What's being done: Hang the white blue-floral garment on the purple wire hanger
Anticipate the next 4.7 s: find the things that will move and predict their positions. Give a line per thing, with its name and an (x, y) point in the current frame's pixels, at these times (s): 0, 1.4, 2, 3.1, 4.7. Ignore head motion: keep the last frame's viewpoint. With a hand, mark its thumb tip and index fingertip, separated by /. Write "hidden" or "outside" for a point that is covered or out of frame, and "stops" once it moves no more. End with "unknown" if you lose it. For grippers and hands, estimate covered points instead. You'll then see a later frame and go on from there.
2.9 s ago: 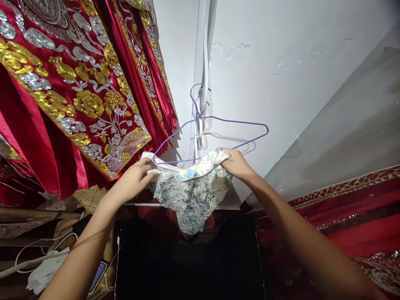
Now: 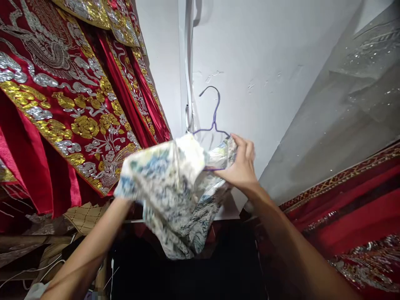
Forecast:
white blue-floral garment: (178, 192) (184, 191) (187, 189) stops
purple wire hanger: (212, 135) (195, 140) stops
left hand: (154, 159)/(164, 157) (181, 223)/(173, 211) (174, 219)/(164, 210) (199, 222)/(198, 232) (148, 175)/(148, 184)
right hand: (209, 167)/(230, 134) (196, 211)/(199, 207) (198, 215)/(197, 219) (202, 159)/(202, 162) (188, 188)/(189, 191)

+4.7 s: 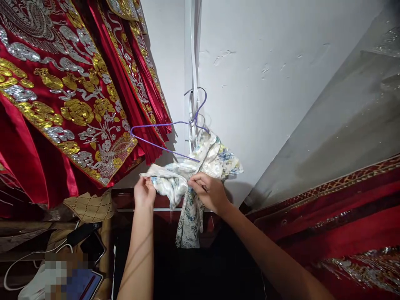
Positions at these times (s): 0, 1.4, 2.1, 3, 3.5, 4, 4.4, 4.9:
white blue-floral garment: (191, 182) (183, 197) (181, 197) (200, 187) (208, 180) (193, 244) (163, 238) (184, 178)
purple wire hanger: (184, 129) (184, 129) (206, 135) (195, 127) (198, 120) (178, 166) (157, 171) (192, 108)
left hand: (148, 168)/(147, 177) (143, 186)/(141, 193) (163, 143)/(174, 134) (174, 132)/(177, 132) (170, 128)/(170, 125) (186, 142)/(177, 160) (163, 145)/(164, 169) (126, 165)/(147, 167)
right hand: (190, 183)/(190, 186) (204, 159)/(196, 156) (220, 181)/(213, 163) unknown

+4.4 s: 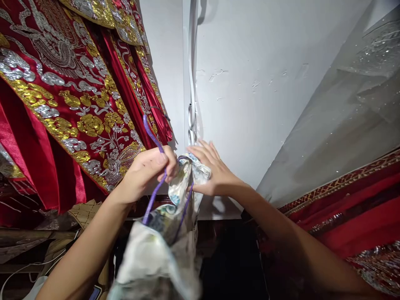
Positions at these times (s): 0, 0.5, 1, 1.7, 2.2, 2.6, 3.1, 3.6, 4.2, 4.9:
white blue-floral garment: (168, 238) (184, 183) (179, 189) (176, 191) (200, 182) (193, 181) (190, 183) (183, 181) (204, 202) (193, 200)
purple wire hanger: (164, 175) (192, 121) (188, 138) stops
left hand: (167, 154)/(168, 174) (131, 171)/(150, 174) (170, 208)/(170, 205) (166, 211)/(160, 204) (195, 213)/(196, 212) (196, 211)/(200, 214) (180, 173)/(180, 164) (151, 153)/(158, 159) (195, 185)/(198, 191) (180, 221)/(175, 211)
right hand: (191, 187)/(187, 150) (215, 150)/(221, 121) unknown

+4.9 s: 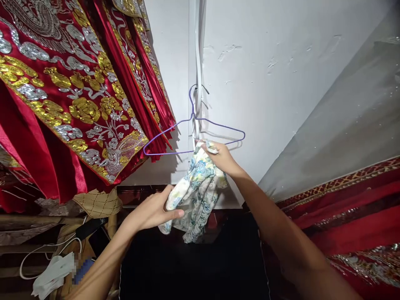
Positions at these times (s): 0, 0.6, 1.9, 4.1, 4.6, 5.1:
white blue-floral garment: (197, 192) (187, 192) (204, 176) (189, 172) (193, 167) (192, 182)
purple wire hanger: (194, 129) (194, 129) (191, 120) (220, 108) (216, 103) (207, 127)
left hand: (184, 213)/(179, 203) (149, 163)/(151, 169) (156, 130)/(157, 135) unknown
right hand: (203, 149)/(198, 150) (211, 158)/(215, 165) (219, 147)/(212, 140) (236, 147)/(248, 115) (236, 142)/(241, 116) (225, 188)/(225, 180)

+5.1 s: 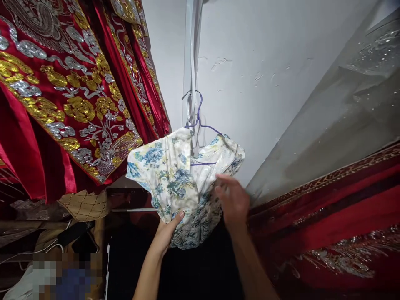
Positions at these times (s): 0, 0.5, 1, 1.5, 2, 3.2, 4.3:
white blue-floral garment: (184, 183) (184, 181) (185, 180) (200, 180) (199, 181) (205, 178) (190, 176)
left hand: (183, 211)/(177, 199) (182, 215)/(177, 202) (171, 210)/(159, 202) (194, 219)/(196, 226) (199, 224)/(200, 229) (195, 174)/(195, 162) (131, 162)/(134, 165)
right hand: (215, 189)/(215, 181) (193, 205)/(194, 217) (198, 209)/(201, 225) (195, 208)/(192, 221) (203, 195)/(199, 206) (209, 150)/(202, 158) (195, 201)/(193, 214)

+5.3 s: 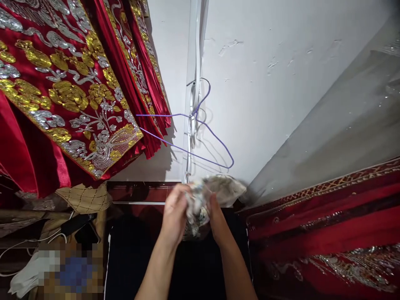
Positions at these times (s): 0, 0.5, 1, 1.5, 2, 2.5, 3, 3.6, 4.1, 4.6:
white blue-floral garment: (203, 200) (201, 223) (176, 192) (191, 183) (188, 189) (207, 184) (202, 182) (199, 213) (151, 235) (183, 178)
purple wire hanger: (191, 129) (191, 129) (191, 129) (191, 129) (209, 131) (202, 121) (201, 120) (179, 140) (176, 149) (188, 111)
left hand: (187, 193)/(190, 197) (190, 203)/(193, 205) (153, 187)/(147, 186) (156, 166)/(153, 167) (164, 141)/(173, 129) (159, 130)/(164, 127) (153, 138)/(152, 145) (185, 134)/(188, 126) (192, 131)/(208, 145) unknown
right hand: (213, 191)/(198, 199) (199, 211)/(200, 209) (203, 157)/(196, 151) (224, 163)/(217, 159) (226, 175)/(212, 157) unknown

